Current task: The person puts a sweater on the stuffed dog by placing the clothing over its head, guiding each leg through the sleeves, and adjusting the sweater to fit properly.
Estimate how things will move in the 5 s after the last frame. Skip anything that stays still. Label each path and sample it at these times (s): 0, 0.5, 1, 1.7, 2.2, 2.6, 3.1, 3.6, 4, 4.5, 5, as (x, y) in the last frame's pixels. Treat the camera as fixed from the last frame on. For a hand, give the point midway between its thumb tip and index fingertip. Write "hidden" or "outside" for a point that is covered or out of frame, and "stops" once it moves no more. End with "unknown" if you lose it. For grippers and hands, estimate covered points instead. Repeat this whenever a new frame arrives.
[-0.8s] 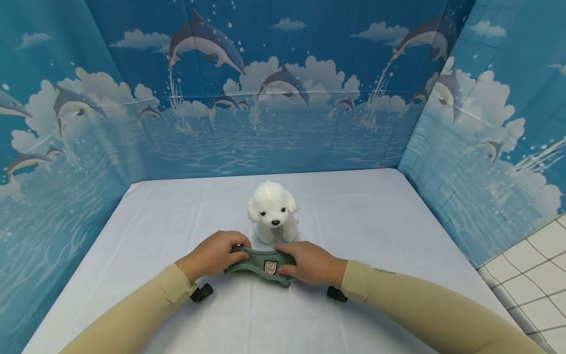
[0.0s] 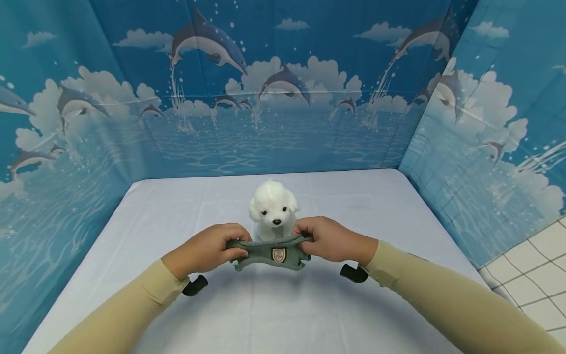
green dog sweater: (271, 253) (273, 215) (270, 183) (270, 191) (268, 180) (268, 185) (270, 193) (270, 199) (270, 204) (269, 206) (271, 215)
left hand: (256, 254) (255, 225) (252, 191) (266, 197) (260, 189) (259, 199) (261, 202) (268, 195) (272, 205) stops
right hand: (308, 247) (310, 207) (304, 177) (290, 189) (295, 184) (294, 193) (291, 190) (287, 187) (288, 195) (288, 200) (288, 209)

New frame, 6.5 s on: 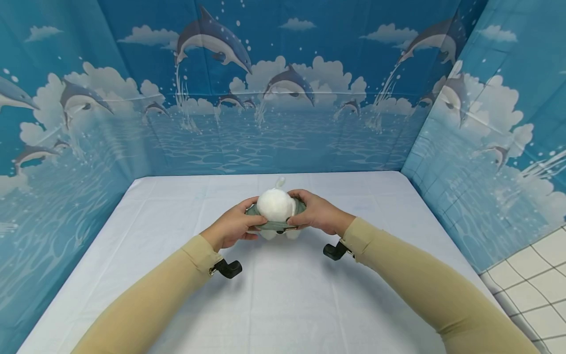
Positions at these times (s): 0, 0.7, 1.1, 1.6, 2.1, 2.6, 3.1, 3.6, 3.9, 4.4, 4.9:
green dog sweater: (275, 225) (276, 231) (276, 234) (279, 231) (284, 226) (289, 222) (291, 222) stops
left hand: (275, 208) (276, 211) (277, 213) (272, 209) (266, 212) (262, 214) (261, 212) (262, 211) (260, 208) (259, 210) (259, 195)
right hand: (296, 209) (292, 211) (291, 211) (297, 207) (307, 208) (311, 209) (314, 211) (315, 209) (314, 204) stops

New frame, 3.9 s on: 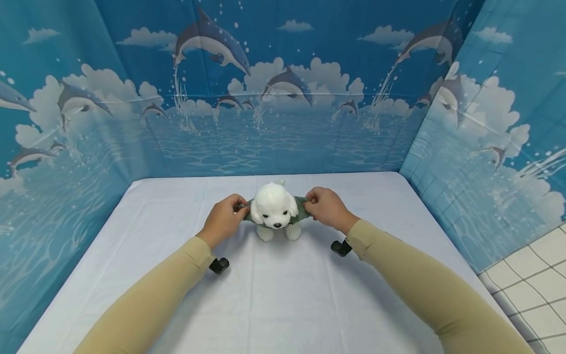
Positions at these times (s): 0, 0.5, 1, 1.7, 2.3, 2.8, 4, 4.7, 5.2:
white stuffed dog: (275, 209) (275, 209) (275, 209) (283, 211) (273, 211) (271, 217) (265, 231) (271, 233) (270, 233)
green dog sweater: (293, 219) (293, 220) (293, 220) (300, 213) (284, 211) (277, 218) (259, 229) stops
left hand: (258, 209) (257, 211) (258, 196) (297, 209) (271, 204) (265, 208) (251, 216) (267, 218) (265, 219)
right hand: (313, 205) (312, 207) (311, 204) (311, 200) (310, 200) (295, 214) (291, 226) (290, 232) (286, 233)

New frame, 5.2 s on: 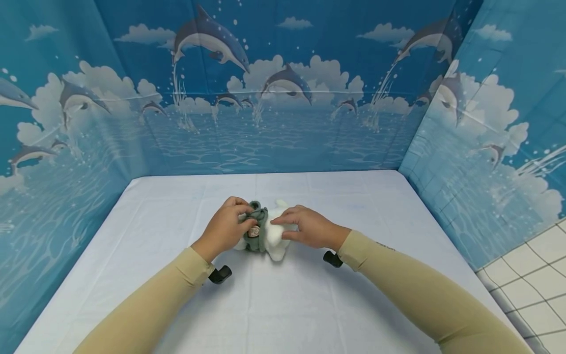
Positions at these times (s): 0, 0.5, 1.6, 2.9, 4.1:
right hand: (285, 231) (284, 229) (279, 224) (275, 216) (281, 223)

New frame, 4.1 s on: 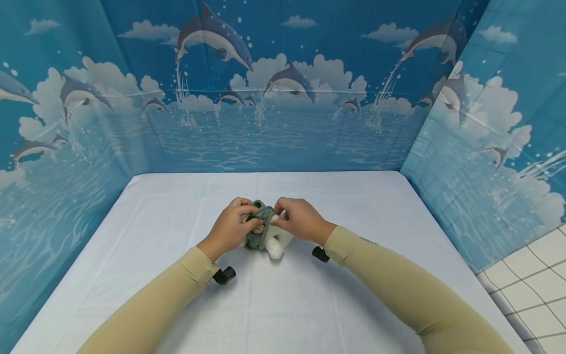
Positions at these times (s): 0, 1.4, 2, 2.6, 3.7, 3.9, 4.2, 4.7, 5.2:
right hand: (282, 222) (286, 221) (290, 222) (277, 211) stops

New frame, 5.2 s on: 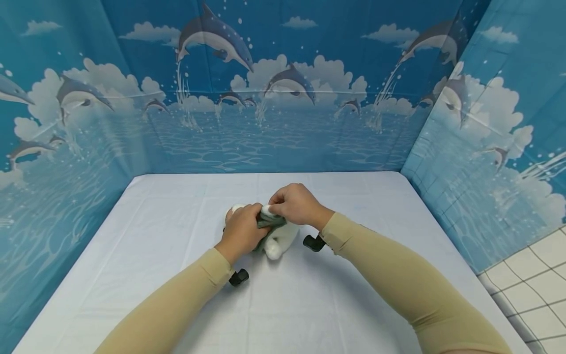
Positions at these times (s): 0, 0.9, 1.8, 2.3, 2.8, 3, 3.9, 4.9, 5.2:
green dog sweater: (268, 223) (265, 233) (262, 233) stops

